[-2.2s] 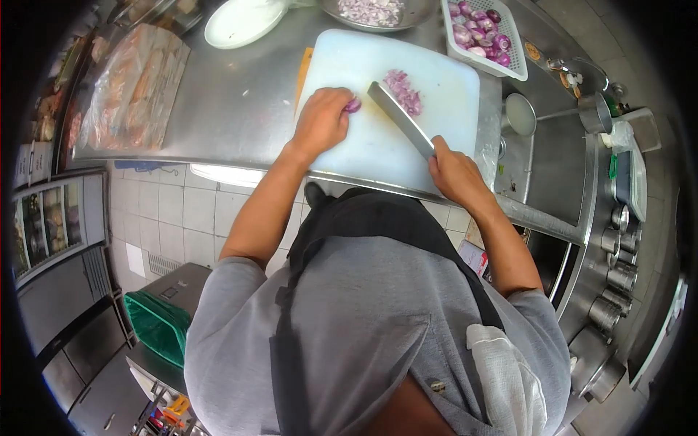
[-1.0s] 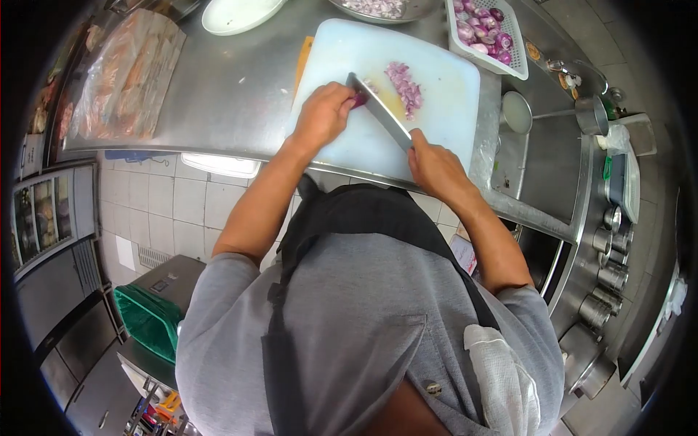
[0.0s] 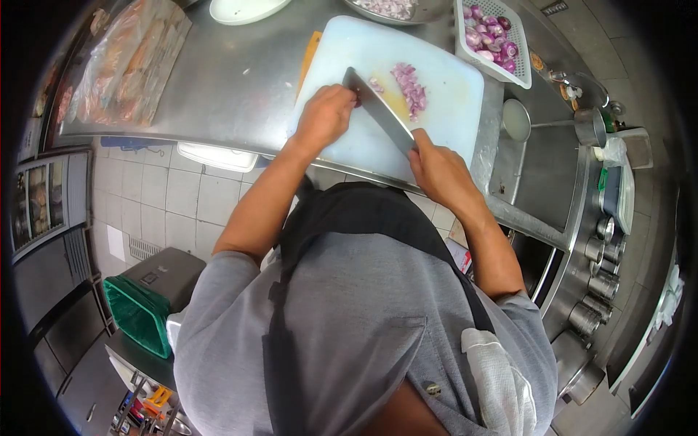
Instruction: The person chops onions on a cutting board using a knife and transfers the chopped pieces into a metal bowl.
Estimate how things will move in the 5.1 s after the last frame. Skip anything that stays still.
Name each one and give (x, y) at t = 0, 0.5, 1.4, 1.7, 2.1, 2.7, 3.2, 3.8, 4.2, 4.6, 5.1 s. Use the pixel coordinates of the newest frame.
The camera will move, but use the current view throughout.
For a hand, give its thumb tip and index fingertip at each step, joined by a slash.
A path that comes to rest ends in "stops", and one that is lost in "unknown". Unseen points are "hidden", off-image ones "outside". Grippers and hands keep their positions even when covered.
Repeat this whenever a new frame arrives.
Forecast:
steel cleaver: (382, 112) (408, 105) (397, 118) (394, 114) (389, 118) (424, 129) (469, 85) (474, 164) (442, 148) (380, 93) (429, 18)
dark purple onion half: (357, 100) (363, 97) (374, 107) (373, 110) (370, 113) hidden hidden hidden hidden hidden hidden
pile of chopped red onion: (410, 88) (410, 88) (410, 88) (410, 88) (410, 88) (411, 88) (401, 94) (398, 103) (405, 108) (379, 67) outside
left hand: (353, 102)/(354, 98) (355, 99)/(364, 87) (368, 105)/(370, 98) (367, 110)/(370, 104) (363, 114)/(368, 108) (389, 118)/(374, 76) (362, 119)/(342, 60) (391, 99)/(411, 60) (402, 126)/(413, 84) (399, 85)/(382, 51) (446, 7)/outside
right hand: (414, 154)/(420, 144) (432, 155)/(438, 146) (426, 160)/(428, 151) (421, 162)/(425, 153) (418, 163)/(419, 154) (462, 159)/(455, 143) (495, 128)/(490, 110) (469, 194)/(464, 195) (432, 178)/(429, 183) (365, 120)/(364, 128) (414, 34)/(411, 43)

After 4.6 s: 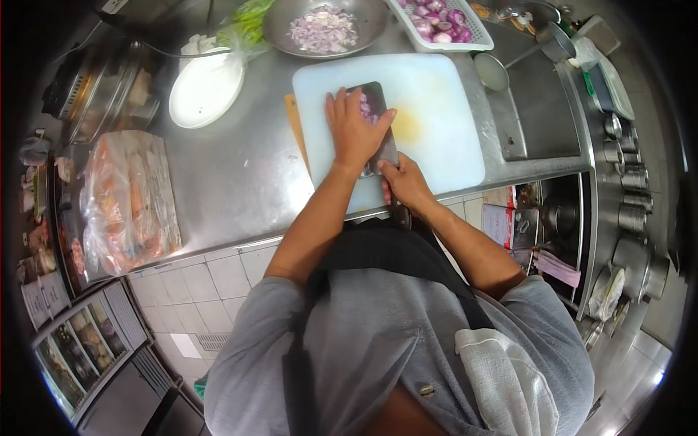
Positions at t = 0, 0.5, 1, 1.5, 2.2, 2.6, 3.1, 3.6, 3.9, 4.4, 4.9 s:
steel cleaver: (378, 131) (388, 45) (452, 91) (454, 118) (444, 113) (394, 135) (362, 124) (406, 129) (399, 132) (391, 137) (385, 144)
pile of chopped red onion: (366, 109) (377, 11) (352, 21) hidden hidden hidden hidden hidden hidden hidden hidden
peeled red onion: hidden hidden hidden (430, 24) (370, 132) (360, 137) (362, 136) (357, 137) (357, 136) (355, 138) (352, 141)
left hand: (390, 115)/(358, 90) (395, 24)/outside (346, 2)/outside (427, 25)/(430, 11) (363, 148)/(379, 114) (362, 142)/(358, 129) (363, 141)/(360, 128) (358, 140)/(354, 129) (352, 136)/(351, 129) (348, 137)/(347, 132) (347, 141)/(347, 135)
right hand: (378, 162)/(380, 169) (385, 69)/(386, 78) (477, 138)/(477, 131) (481, 161)/(483, 155) (472, 160)/(475, 154) (440, 168)/(442, 157) (402, 153)/(396, 142) (448, 151)/(443, 140) (448, 152)/(443, 142) (445, 159)/(440, 150) (431, 170)/(433, 161)

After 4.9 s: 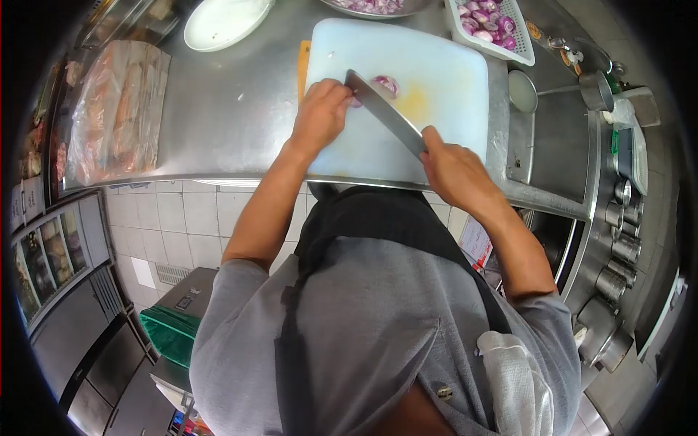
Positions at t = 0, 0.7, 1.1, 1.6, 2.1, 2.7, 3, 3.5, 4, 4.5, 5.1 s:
steel cleaver: (386, 113) (390, 124) (411, 119) (392, 114) (389, 118) (385, 127) (414, 116) (393, 128) (391, 129) (362, 142) (377, 144)
peeled red onion: (353, 101) (349, 94) (364, 105) (365, 107) (362, 111) (357, 111) (363, 108) (365, 118) (361, 121) hidden hidden
red onion half: (384, 86) (384, 86) (384, 86) (384, 86) (384, 86) (384, 86) (384, 86) (384, 86) (384, 86) (384, 86) (403, 78)
left hand: (349, 99)/(350, 94) (345, 102)/(348, 93) (363, 111)/(363, 97) (366, 110)/(364, 103) (360, 112)/(360, 108) (353, 119)/(357, 115) (358, 114)/(363, 101) (356, 119)/(358, 113) (352, 121)/(355, 116) (281, 111)/(277, 104) (399, 81)/(407, 71)
right hand: (426, 155)/(432, 147) (431, 165)/(436, 156) (448, 160)/(450, 151) (440, 156)/(438, 148) (430, 160)/(433, 149) (426, 165)/(427, 152) (447, 163)/(454, 152) (432, 165)/(435, 157) (428, 167)/(432, 156) (402, 170)/(401, 155) (420, 179)/(417, 167)

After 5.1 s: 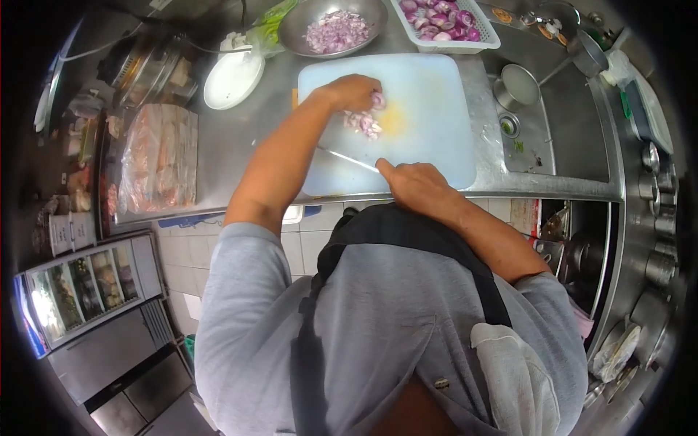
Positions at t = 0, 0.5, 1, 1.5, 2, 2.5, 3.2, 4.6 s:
steel cleaver: (349, 159) (375, 108) (370, 133) (347, 129) (354, 142) (347, 143) (385, 144) (352, 141)
red onion half: (377, 100) (326, 91) (322, 150) (330, 135) (328, 138) (325, 139) (329, 135) (329, 135)
pile of chopped red onion: (363, 123) (379, 108) (371, 109) stops
left hand: (369, 103)/(377, 92) (324, 99)/(327, 77) (327, 154)/(316, 142) (324, 133)/(322, 128) (322, 136)/(321, 132) (320, 140)/(319, 137) (328, 138)/(326, 131) (328, 143)/(327, 138)
right hand: (396, 182)/(391, 173) (416, 137)/(409, 127) (413, 157)/(414, 149) (401, 149)/(395, 140) (399, 163)/(397, 156) (391, 164)/(390, 153) (423, 171)/(423, 161) (391, 162)/(391, 152)

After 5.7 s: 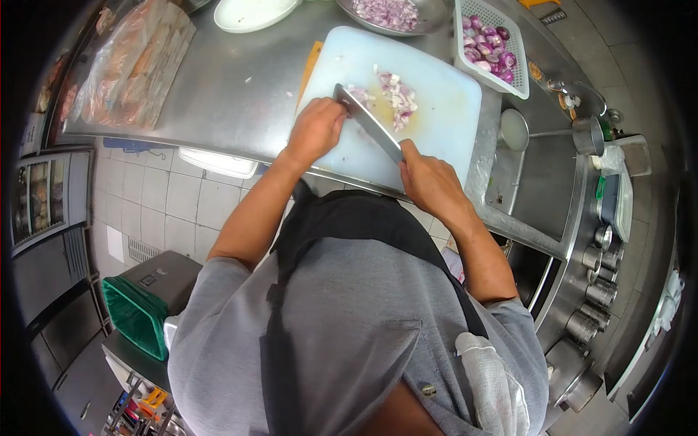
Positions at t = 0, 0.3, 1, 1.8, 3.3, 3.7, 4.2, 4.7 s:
steel cleaver: (370, 123) (369, 124) (378, 120) (368, 125) (390, 141) (407, 104) (441, 178) (364, 110)
pile of chopped red onion: (396, 99) (396, 99) (396, 99) (396, 99) (396, 99) (366, 110) (381, 118) (367, 86)
left hand: (343, 115)/(344, 113) (341, 117)/(343, 111) (350, 116)/(352, 110) (345, 128)/(351, 124) (382, 61)/(352, 21) (364, 136)/(350, 70) (375, 132)/(391, 92) (379, 92)/(363, 61)
right hand: (405, 164)/(408, 156) (401, 166)/(406, 154) (410, 162)/(412, 152) (405, 167)/(405, 157) (439, 179)/(428, 161) (432, 155)/(429, 139) (432, 208)/(430, 210) (354, 136)/(358, 147)

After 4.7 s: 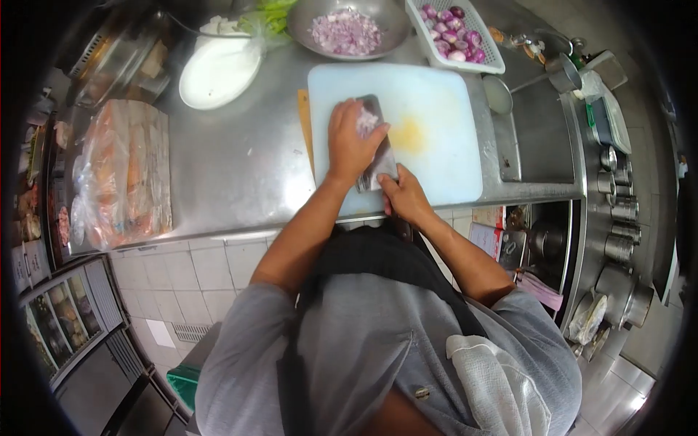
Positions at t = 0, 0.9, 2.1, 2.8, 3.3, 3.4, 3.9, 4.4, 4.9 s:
steel cleaver: (377, 147) (465, 120) (424, 145) (396, 145) (417, 144) (416, 145) (414, 142) (398, 153) (393, 155)
pile of chopped red onion: (366, 120) (364, 27) hidden hidden hidden hidden hidden hidden hidden
left hand: (386, 127)/(359, 101) (365, 10)/(351, 3) (361, 138)/(356, 125) (372, 149)/(371, 138) (361, 147)/(368, 134) (354, 145)/(364, 130) (359, 139)/(362, 132) (357, 140)/(358, 134) (354, 144)/(354, 140)
right hand: (379, 176)/(384, 183) (486, 171)/(489, 161) (456, 178)/(460, 171) (435, 171)/(433, 161) (456, 166)/(451, 158) (451, 169)/(452, 159) (460, 166)/(455, 157) (439, 179)/(436, 171) (433, 184)/(436, 174)

